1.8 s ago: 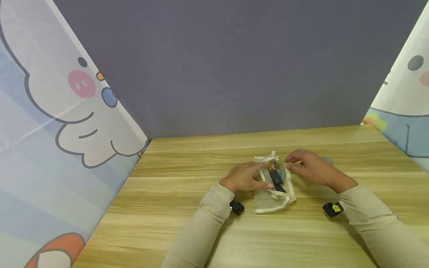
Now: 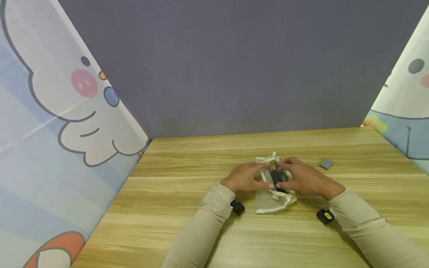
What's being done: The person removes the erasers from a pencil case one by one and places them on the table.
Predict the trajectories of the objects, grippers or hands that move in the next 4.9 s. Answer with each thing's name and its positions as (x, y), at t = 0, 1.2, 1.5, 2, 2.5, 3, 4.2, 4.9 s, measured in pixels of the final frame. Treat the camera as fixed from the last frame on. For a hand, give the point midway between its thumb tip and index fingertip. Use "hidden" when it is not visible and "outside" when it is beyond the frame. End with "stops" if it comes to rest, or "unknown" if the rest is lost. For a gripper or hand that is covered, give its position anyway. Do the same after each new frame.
black eraser: (276, 178) (280, 178) (281, 176) (283, 174) (284, 170) (287, 168) (292, 163) (299, 162)
right hand: (279, 181) (281, 182) (283, 181) (285, 178) (286, 173) (289, 172) (295, 167) (302, 162)

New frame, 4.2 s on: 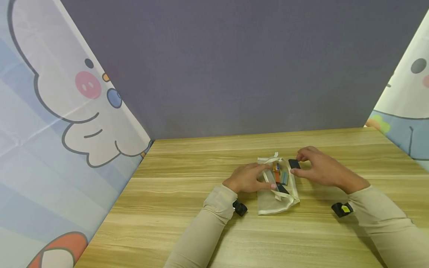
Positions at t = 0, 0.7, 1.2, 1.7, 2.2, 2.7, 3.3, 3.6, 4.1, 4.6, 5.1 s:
black eraser: (294, 164) (300, 163) (304, 160) (314, 158) (317, 158) (316, 162) (315, 166) (315, 168) stops
right hand: (297, 167) (304, 163) (309, 163) (319, 160) (323, 161) (321, 165) (321, 169) (321, 170) (322, 171) (322, 168) (320, 163)

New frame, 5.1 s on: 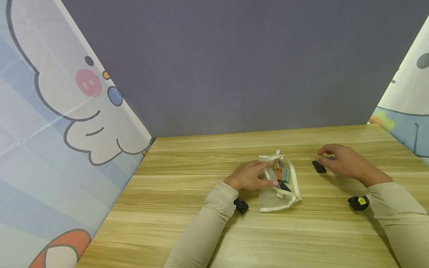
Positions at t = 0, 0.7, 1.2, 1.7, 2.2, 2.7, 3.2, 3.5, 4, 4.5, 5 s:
right hand: (322, 158) (313, 160) (304, 166) (296, 170) (292, 176) stops

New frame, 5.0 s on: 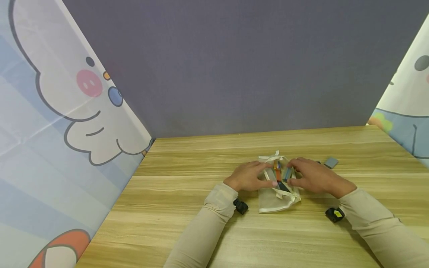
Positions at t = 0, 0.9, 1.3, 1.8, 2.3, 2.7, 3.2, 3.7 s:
blue-gray eraser: (288, 174) (290, 170) (291, 167) (297, 162) (301, 159) (307, 158) (317, 162) (332, 167)
right hand: (290, 177) (292, 173) (294, 170) (300, 165) (304, 162) (310, 161) (321, 166) (337, 169)

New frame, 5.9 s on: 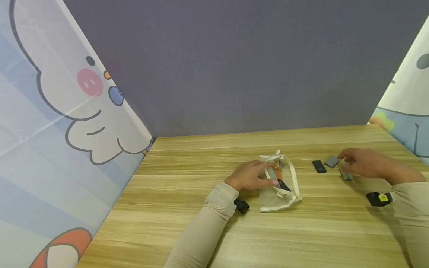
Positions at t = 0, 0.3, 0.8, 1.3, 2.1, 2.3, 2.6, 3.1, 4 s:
right hand: (346, 165) (340, 159) (327, 160) (311, 169) (295, 179) (292, 183) (290, 183) (288, 188) (288, 189)

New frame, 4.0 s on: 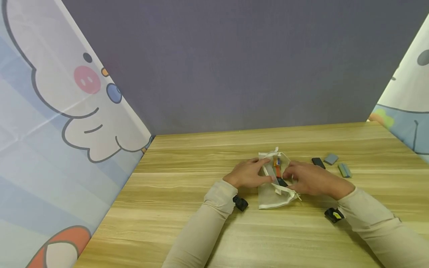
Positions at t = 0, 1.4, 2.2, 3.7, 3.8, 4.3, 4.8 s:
black eraser: (283, 182) (286, 182) (286, 182) (299, 168) (301, 168) (309, 164) (316, 162)
right hand: (287, 187) (290, 190) (291, 188) (304, 174) (306, 173) (313, 170) (321, 168)

